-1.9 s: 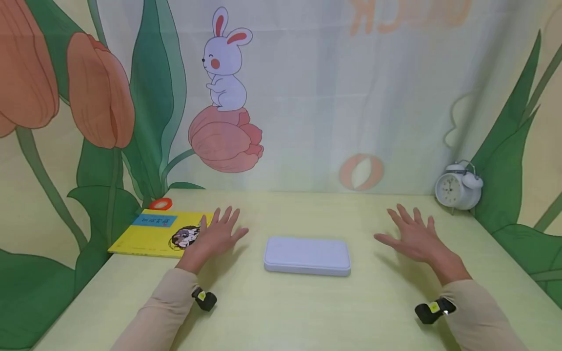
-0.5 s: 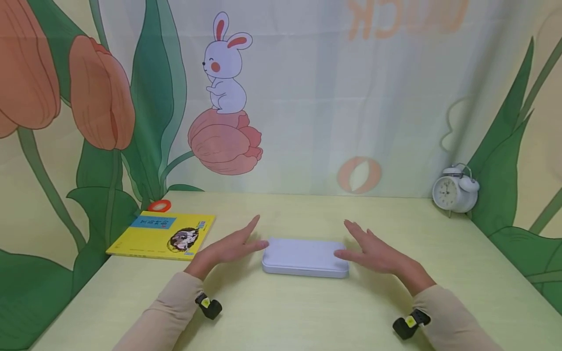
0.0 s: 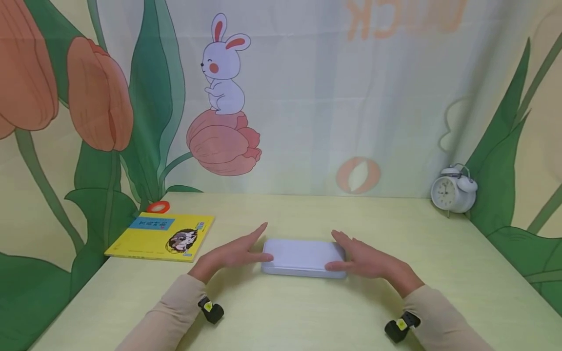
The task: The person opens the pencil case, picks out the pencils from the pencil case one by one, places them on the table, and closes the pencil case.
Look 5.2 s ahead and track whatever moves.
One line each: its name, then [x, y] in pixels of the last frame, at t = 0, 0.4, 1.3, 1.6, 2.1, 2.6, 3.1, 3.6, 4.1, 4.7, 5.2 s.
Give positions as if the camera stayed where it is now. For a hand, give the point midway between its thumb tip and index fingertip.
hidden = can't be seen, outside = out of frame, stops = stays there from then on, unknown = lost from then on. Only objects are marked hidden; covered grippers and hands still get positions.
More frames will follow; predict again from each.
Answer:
left hand: [271, 234] [273, 245] [275, 246] [276, 245] [275, 244] [277, 247] [274, 248] [273, 247] [272, 240] [270, 238] [272, 244]
right hand: [327, 242] [327, 249] [326, 251] [327, 251] [328, 251] [329, 252] [328, 251] [327, 249] [334, 234] [338, 226] [333, 236]

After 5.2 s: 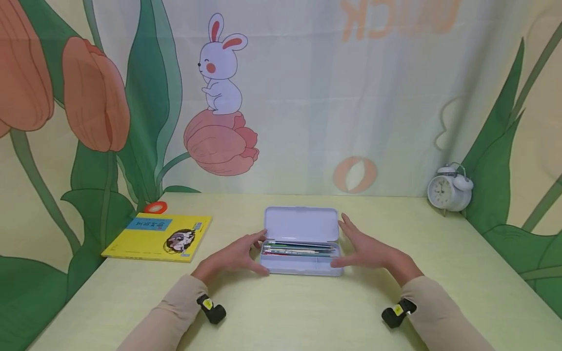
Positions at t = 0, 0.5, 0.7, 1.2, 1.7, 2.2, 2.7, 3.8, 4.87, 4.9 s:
teal pencil with white eraser: hidden hidden hidden hidden hidden hidden hidden [300, 251] [370, 229] [371, 229]
right hand: [330, 235] [328, 243] [328, 244] [329, 245] [328, 245] [305, 244] [298, 249] [293, 247] [360, 226] [361, 226]

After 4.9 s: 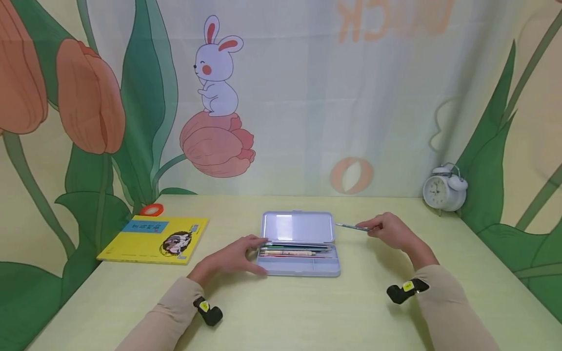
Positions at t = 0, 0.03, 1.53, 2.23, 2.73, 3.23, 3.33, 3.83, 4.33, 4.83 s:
teal pencil with white eraser: [366, 229] [367, 229] [374, 240] stops
right hand: [356, 226] [358, 227] [358, 235] [356, 235] [357, 233] [357, 229] [356, 226] [338, 221] [316, 237] [309, 245]

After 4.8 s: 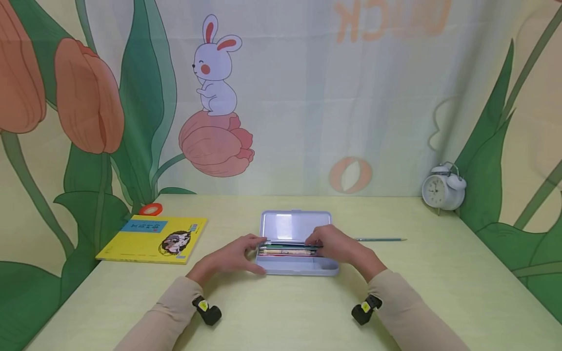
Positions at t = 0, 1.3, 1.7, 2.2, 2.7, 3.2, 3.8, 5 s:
teal pencil with white eraser: hidden [299, 250] [301, 247] [318, 232] [354, 228] [369, 241] [372, 249] [373, 242]
right hand: [308, 244] [304, 244] [307, 242] [327, 230] [358, 225] [372, 237] [372, 244] [371, 237]

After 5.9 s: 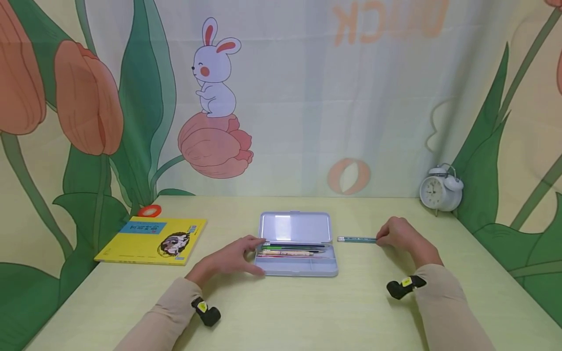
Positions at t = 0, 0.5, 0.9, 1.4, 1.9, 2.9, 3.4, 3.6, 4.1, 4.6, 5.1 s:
dark striped pencil: hidden hidden hidden [296, 245] [296, 245] [296, 243] [296, 242] [296, 243] [296, 241] [306, 235] [348, 231]
right hand: [369, 237] [364, 229] [338, 226] [315, 236] [305, 240] [302, 239] [300, 238] [299, 239] [300, 238] [318, 233] [351, 229]

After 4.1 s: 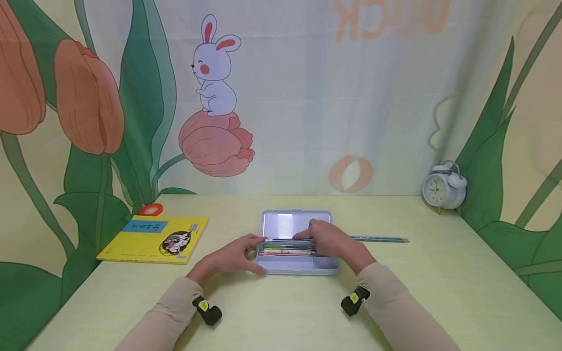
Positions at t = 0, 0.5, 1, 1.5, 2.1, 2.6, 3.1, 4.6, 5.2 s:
dark striped pencil: [298, 240] [308, 234] [350, 230] [369, 235] [376, 250] [377, 249] [374, 245] stops
right hand: [302, 236] [320, 232] [353, 227] [370, 232] [375, 244] [371, 244] [370, 240] stops

